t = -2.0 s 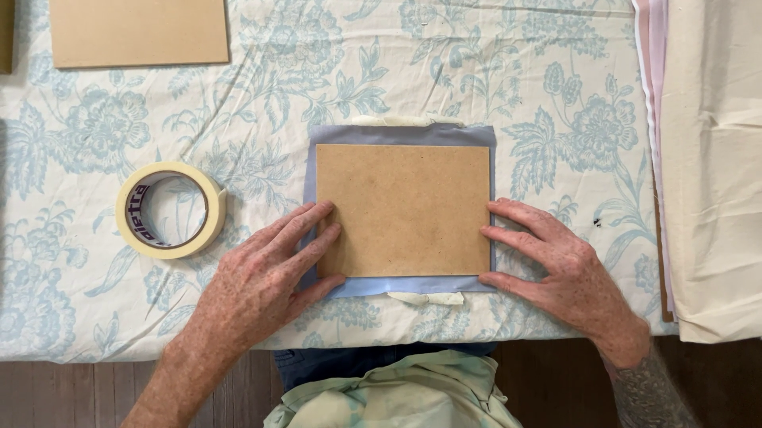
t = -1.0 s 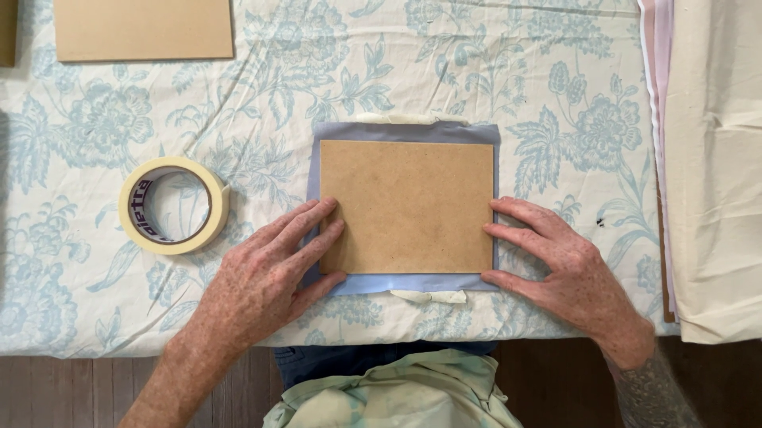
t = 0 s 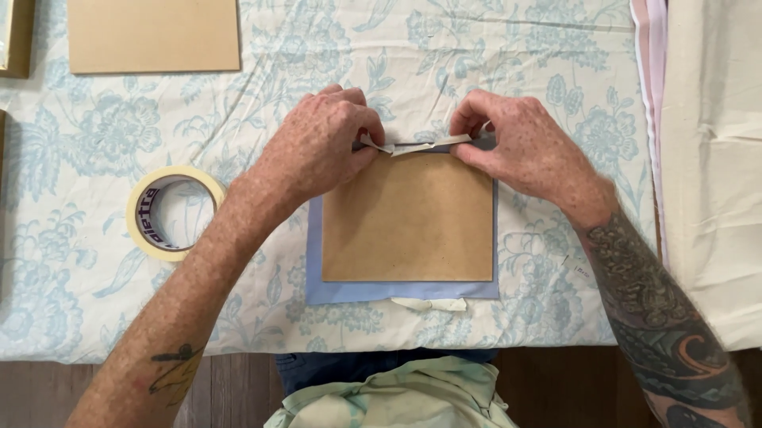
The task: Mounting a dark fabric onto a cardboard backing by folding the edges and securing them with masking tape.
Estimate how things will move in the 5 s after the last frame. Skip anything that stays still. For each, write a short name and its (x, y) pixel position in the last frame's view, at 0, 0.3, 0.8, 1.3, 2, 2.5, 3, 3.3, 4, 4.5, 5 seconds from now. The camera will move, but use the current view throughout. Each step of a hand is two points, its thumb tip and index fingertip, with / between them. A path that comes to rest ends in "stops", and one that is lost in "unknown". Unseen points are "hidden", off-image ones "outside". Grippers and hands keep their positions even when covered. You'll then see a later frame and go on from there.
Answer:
masking tape strip: (412, 147) (415, 146) (416, 155) (412, 166) (403, 164) (400, 160) (404, 171) (408, 171) (413, 168) (412, 173) (412, 176)
left hand: (369, 147)/(375, 148) (366, 147)/(387, 139) (401, 154)/(400, 154) (399, 166)/(392, 176) (412, 211)/(413, 194) (410, 215)/(408, 198) (413, 213)/(397, 206) (410, 208)/(400, 197) (400, 184)/(403, 173) (397, 192)/(397, 187) (400, 197)/(398, 182)
right hand: (458, 146)/(456, 137) (448, 154)/(445, 141) (425, 164)/(423, 147) (423, 170)/(420, 163) (413, 170)/(413, 159) (414, 166)/(412, 158) (413, 178)/(411, 172) (416, 179)/(416, 175) (422, 174)/(417, 154) (425, 179)/(422, 172) (426, 182)/(423, 176)

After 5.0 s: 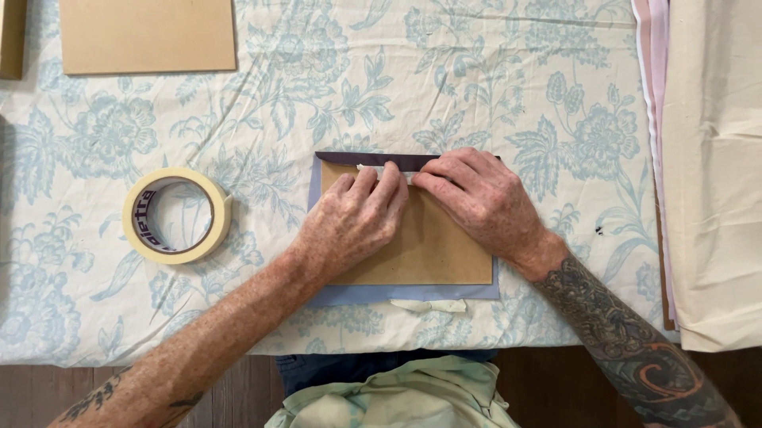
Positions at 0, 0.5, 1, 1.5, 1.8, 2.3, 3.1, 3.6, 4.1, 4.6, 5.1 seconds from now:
masking tape strip: (407, 177) (407, 176) (404, 173) (402, 170) (401, 162) (397, 158) (409, 169) stops
left hand: (395, 197)/(394, 182) (391, 195)/(398, 181) (396, 283)/(374, 221) (395, 280)/(375, 223) (397, 281)/(377, 222) (397, 284)/(397, 207) (405, 234)/(406, 169) (397, 208)/(402, 161) (389, 183)/(393, 176) (391, 186)/(395, 175) (389, 190)/(394, 173)
right hand: (421, 183)/(418, 177) (422, 182)/(421, 178) (423, 178)/(416, 171) (424, 177)/(419, 169) (418, 171)/(416, 155) (410, 162)/(409, 153) (421, 175)/(413, 170) (421, 172)/(412, 170) (420, 173)/(419, 170) stops

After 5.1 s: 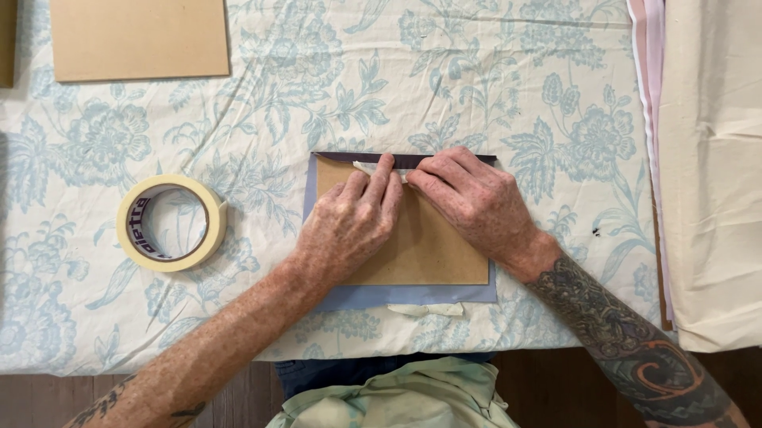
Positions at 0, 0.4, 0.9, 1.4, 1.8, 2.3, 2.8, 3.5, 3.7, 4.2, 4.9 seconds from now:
masking tape strip: (426, 309) (426, 309) (426, 309) (426, 309) (426, 309) (426, 309) (410, 300) (410, 273) (407, 270) (405, 261) (407, 257)
left hand: (385, 194)/(390, 177) (381, 195)/(390, 176) (376, 202)/(382, 188) (377, 205)/(395, 185) (372, 204)/(385, 189) (394, 331)/(388, 280) (382, 294)/(383, 290) (383, 285)/(381, 271) (390, 278)/(382, 276) (384, 266)/(373, 265) (389, 258)/(380, 260)
right hand: (416, 177)/(417, 176) (413, 177)/(416, 175) (418, 190)/(420, 184) (424, 190)/(416, 178) (425, 193)/(415, 184) (432, 301)/(436, 266) (408, 299)/(416, 279) (413, 275)/(420, 277) (412, 280)/(418, 277) (412, 270)/(419, 270) (414, 265)/(424, 267)

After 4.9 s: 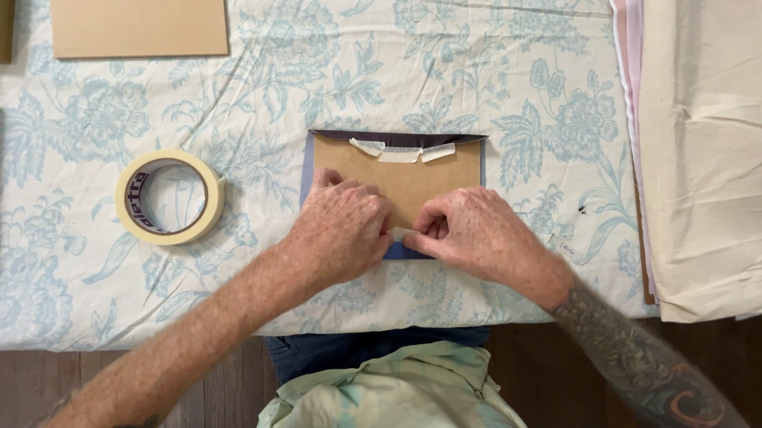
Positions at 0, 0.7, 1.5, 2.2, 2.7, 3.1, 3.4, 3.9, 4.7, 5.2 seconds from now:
masking tape strip: (404, 233) (403, 233) (404, 234) (404, 234) (403, 234) (403, 234) (403, 234) (412, 238) (420, 235) (426, 237)
left hand: (386, 234)/(377, 237) (384, 231)/(371, 233) (386, 242)/(381, 226) (389, 231)/(383, 237) (390, 223)/(382, 228) (391, 225)/(382, 219) (389, 228)/(382, 208) (386, 235)/(367, 231) (354, 245)/(358, 228) (406, 247)/(415, 236)
right hand: (411, 238)/(420, 240) (406, 237)/(428, 241) (411, 237)/(427, 243) (411, 237)/(431, 242) (409, 236)/(428, 238) (407, 234)/(427, 237) (408, 235)/(429, 235) (415, 231)/(440, 233) (457, 244)/(460, 224) (449, 252)/(449, 231)

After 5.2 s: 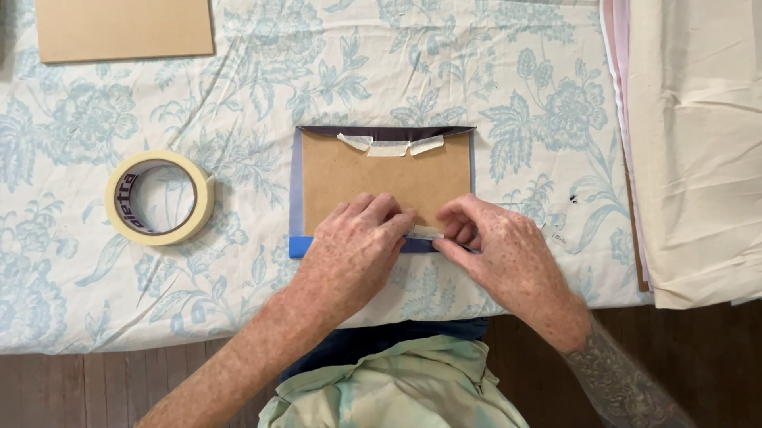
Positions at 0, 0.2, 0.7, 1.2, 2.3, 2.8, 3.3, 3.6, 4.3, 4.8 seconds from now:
masking tape strip: (417, 232) (421, 234) (425, 235) (410, 239) (399, 231) stops
left hand: (397, 242)/(406, 231) (406, 239)/(409, 230) (413, 236)/(411, 232) (379, 255)/(379, 234) (382, 232)/(381, 232) (383, 225)/(381, 227) (386, 226)/(383, 228) (383, 225)/(383, 221) (382, 228)/(378, 206) (382, 237)/(380, 245)
right hand: (440, 246)/(439, 225) (438, 234)/(436, 226) (436, 244)/(434, 235) (426, 251)/(432, 242) (408, 234)/(416, 236) (408, 230)/(418, 234) (401, 230)/(419, 234) (402, 229)/(420, 235) (403, 234)/(423, 240) (408, 225)/(428, 237)

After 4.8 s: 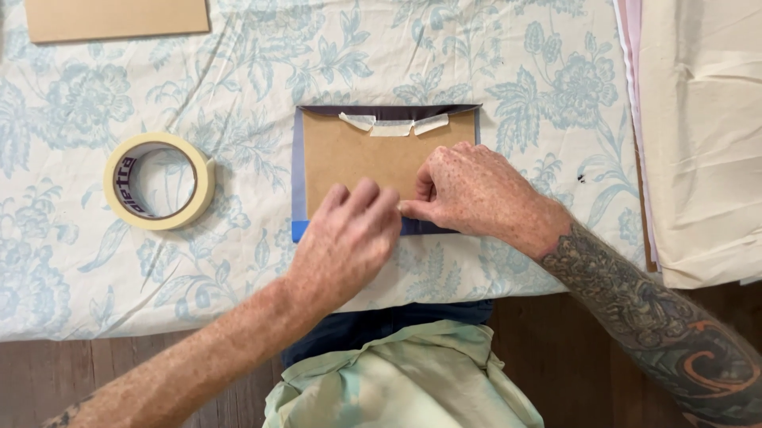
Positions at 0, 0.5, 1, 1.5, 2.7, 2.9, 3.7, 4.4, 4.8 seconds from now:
masking tape strip: (400, 208) (402, 206) (411, 206) (415, 208) (415, 204) stops
left hand: (384, 218)/(382, 225) (403, 243)/(398, 211) (415, 248)/(399, 204) (423, 263)/(407, 203) (426, 264)/(416, 212) (427, 265)/(417, 212) (432, 265)/(416, 204) (439, 265)/(422, 198) (444, 269)/(423, 193)
right hand: (410, 204)/(431, 216) (409, 206)/(427, 218) (418, 220)/(427, 214) (432, 212)/(436, 212) (430, 205)/(436, 207) (433, 207)/(436, 208) (418, 211)/(442, 208) (439, 207)/(456, 198) (433, 212)/(462, 194)

